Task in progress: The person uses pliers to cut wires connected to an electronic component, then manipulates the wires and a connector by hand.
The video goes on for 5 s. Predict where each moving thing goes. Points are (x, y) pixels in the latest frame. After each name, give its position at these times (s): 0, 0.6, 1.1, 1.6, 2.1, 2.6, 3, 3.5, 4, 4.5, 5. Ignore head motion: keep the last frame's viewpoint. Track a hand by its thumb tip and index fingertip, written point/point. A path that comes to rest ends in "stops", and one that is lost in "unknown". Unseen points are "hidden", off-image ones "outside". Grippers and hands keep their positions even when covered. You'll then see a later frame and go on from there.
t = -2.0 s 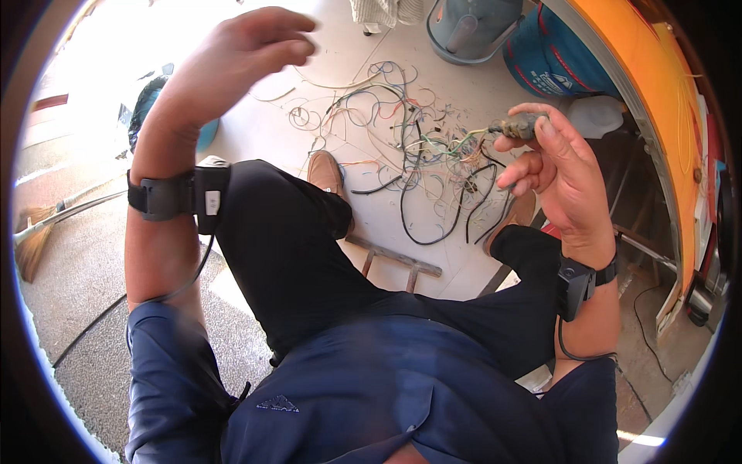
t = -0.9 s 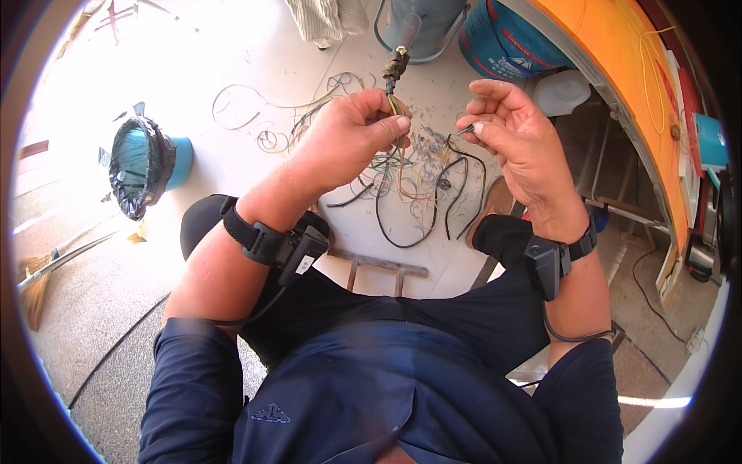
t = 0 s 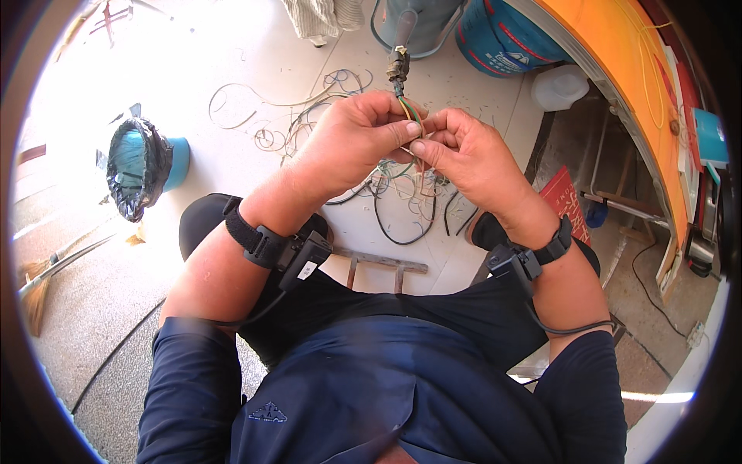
white connector with orange wire: (400, 53) (388, 83) (392, 71) (355, 82) (361, 83) (385, 102) (385, 71) (384, 102) (383, 96) (380, 97) (406, 133)
black rubber connector cover: (398, 70) (401, 92) (387, 101) (363, 109) (365, 110) (396, 116) (394, 92) (401, 120) (401, 120) (400, 118) (420, 151)
bunch of green and yellow wires: (412, 115) (426, 127) (399, 157) (380, 152) (381, 155) (417, 154) (419, 149) (402, 151) (407, 152) (415, 154) (430, 157)
left hand: (416, 125)/(422, 118) (389, 100)/(386, 123) (327, 47)/(323, 104) (285, 34)/(285, 80) (284, 38)/(290, 79) (374, 108)/(369, 117) (407, 130)/(419, 125) (398, 157)/(409, 161) (402, 152)/(381, 178) (397, 150)/(376, 171) (400, 114)/(392, 163)
right hand: (413, 145)/(416, 136) (454, 105)/(456, 120) (426, 153)/(436, 162) (435, 160)/(445, 166) (445, 159)/(448, 166) (452, 147)/(455, 145) (430, 166)/(429, 161) (461, 132)/(468, 142) (464, 132)/(478, 139) (468, 140)/(490, 150) (479, 77)/(488, 118)

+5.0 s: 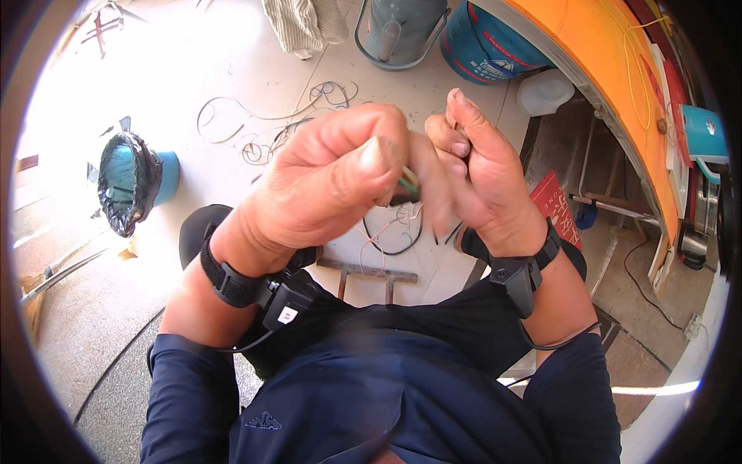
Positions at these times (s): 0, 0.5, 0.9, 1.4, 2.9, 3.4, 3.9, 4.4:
white connector with orange wire: (386, 152) (420, 208) (415, 218) (503, 157) hidden hidden hidden hidden
black rubber connector cover: (400, 169) (428, 220) (426, 229) (522, 165) (415, 187) (412, 175) (409, 148) (399, 153)
bunch of green and yellow wires: (406, 180) (401, 227) (394, 233) (314, 190) (407, 173) hidden hidden hidden
left hand: (373, 141)/(370, 185) (369, 116)/(356, 180) (356, 134)/(345, 192) (279, 101)/(280, 149) (433, 203)/(425, 177) (437, 179)/(428, 191) (405, 121)/(410, 142) (407, 117)/(407, 139)
right hand: (459, 90)/(469, 131) (509, 129)/(510, 182) (496, 138)/(506, 191) (599, 98)/(597, 147) (519, 106)/(501, 155) (509, 113)/(494, 162) (454, 149)/(462, 188) (415, 175)/(441, 197)

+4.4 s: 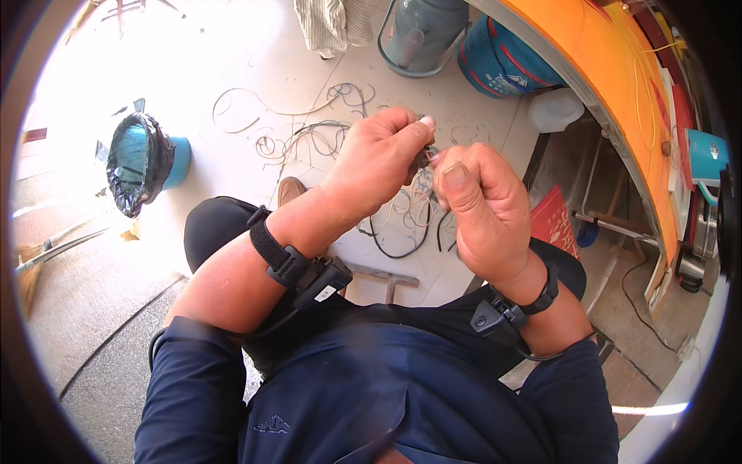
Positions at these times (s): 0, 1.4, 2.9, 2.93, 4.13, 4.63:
white connector with orange wire: hidden (407, 130) (447, 175) (447, 174) (462, 181) hidden
black rubber connector cover: (422, 154) (391, 117) (433, 157) (433, 156) (441, 146) (438, 136)
left hand: (430, 121)/(428, 143) (411, 104)/(404, 119) (427, 123)/(425, 153) (429, 123)/(426, 151) (445, 166)/(440, 179) (432, 146)/(435, 153)
right hand: (439, 173)/(460, 198) (414, 159)/(439, 142) (457, 138)/(447, 158) (455, 138)/(448, 156) (481, 134)/(454, 154) (438, 159)/(454, 153)

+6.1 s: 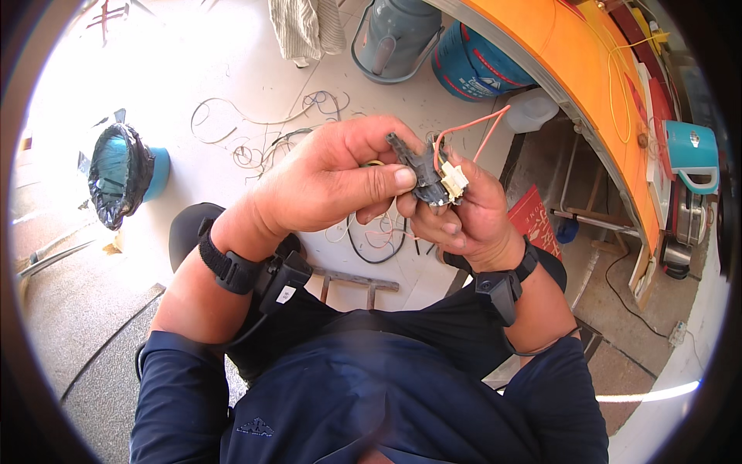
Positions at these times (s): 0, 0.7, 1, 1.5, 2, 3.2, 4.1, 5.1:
white connector with orange wire: (453, 180) (427, 154) (418, 144) (403, 131) hidden (443, 144) (428, 155) (413, 192)
black rubber connector cover: (422, 174) (416, 136) (410, 132) (396, 116) (430, 133) (432, 131) (414, 155) (397, 190)
bunch of green and yellow wires: (376, 166) (372, 158) (371, 155) (369, 151) (405, 160) (406, 154) (354, 180) (369, 191)
left hand: (410, 171)/(425, 163) (415, 129)/(408, 163) (413, 158)/(407, 160) (403, 152)/(392, 145) (411, 173)/(394, 163) (400, 156)/(386, 158) (371, 96)/(369, 152) (355, 107)/(341, 147)
right hand: (455, 143)/(416, 190) (416, 161)/(429, 146) (419, 155)/(431, 139) (414, 203)/(408, 130) (431, 146)/(412, 133) (431, 155)/(424, 145) (416, 170)/(407, 181) (394, 205)/(404, 205)

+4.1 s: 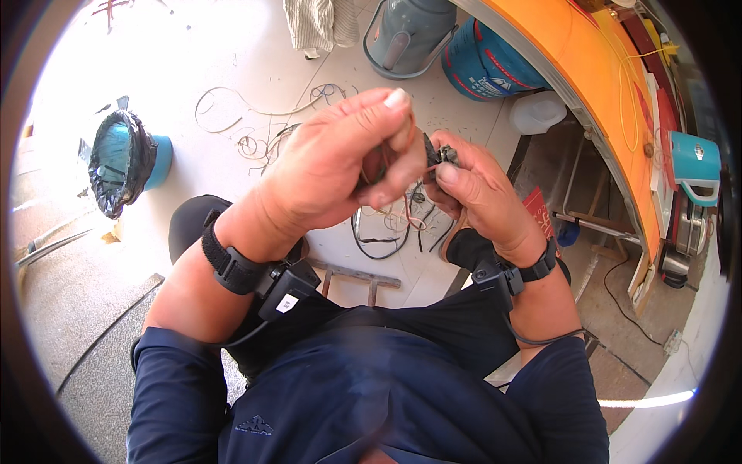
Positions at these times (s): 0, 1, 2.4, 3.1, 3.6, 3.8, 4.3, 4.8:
white connector with orange wire: (446, 154) (429, 190) (514, 141) (461, 145) (421, 146) (430, 143) (443, 158) (443, 167)
black rubber connector cover: (432, 153) (413, 188) (504, 131) (453, 137) (414, 138) (417, 131) (418, 149) (417, 162)
bunch of green and yellow wires: (376, 176) (387, 188) (326, 163) (341, 210) (341, 210) hidden hidden hidden
left hand: (397, 90)/(392, 148) (376, 100)/(361, 141) (336, 90)/(345, 96) (403, 138)/(393, 134) (417, 120)/(407, 133) (431, 141)/(412, 149) (432, 163)/(421, 162) (419, 174)/(421, 169)
right hand: (435, 168)/(423, 178) (410, 203)/(418, 203) (524, 101)/(482, 110) (465, 109)/(446, 115) (417, 144)/(422, 140) (429, 137)/(430, 140) (445, 122)/(441, 156) (444, 122)/(424, 160)

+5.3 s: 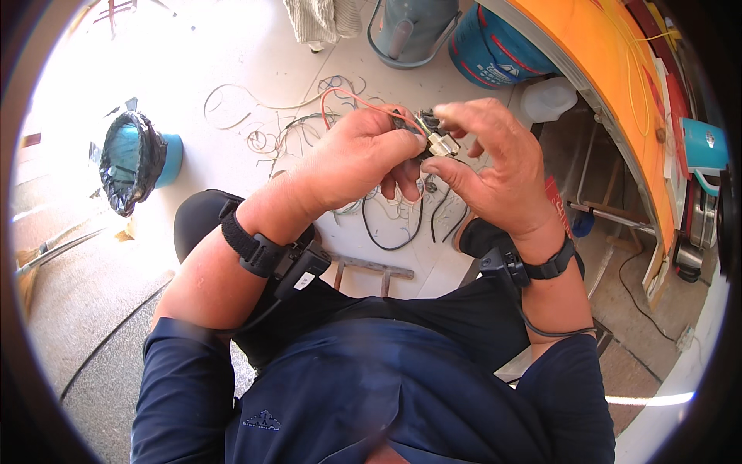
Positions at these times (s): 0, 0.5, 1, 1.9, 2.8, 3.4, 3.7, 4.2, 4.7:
white connector with orange wire: (442, 144) (442, 142) (450, 137) (450, 124) (473, 102) (457, 129) (456, 125) (455, 124) (460, 132)
black rubber connector cover: (417, 142) (421, 147) (423, 143) (426, 138) (426, 199) hidden hidden hidden hidden
left hand: (420, 137)/(420, 148) (419, 141)/(415, 155) (416, 146)/(422, 151) (427, 139)/(428, 147) (416, 208)/(418, 186) (431, 143)/(420, 145) (431, 144)/(417, 152) (429, 147)/(415, 161) (438, 163)/(425, 170)
right hand: (432, 154)/(443, 119) (440, 166)/(438, 116) (449, 153)/(441, 120) (455, 125)/(445, 120) (491, 95)/(459, 89) (486, 112)/(437, 115) (481, 121)/(438, 114) (468, 136)/(438, 112) (457, 142)/(451, 126)

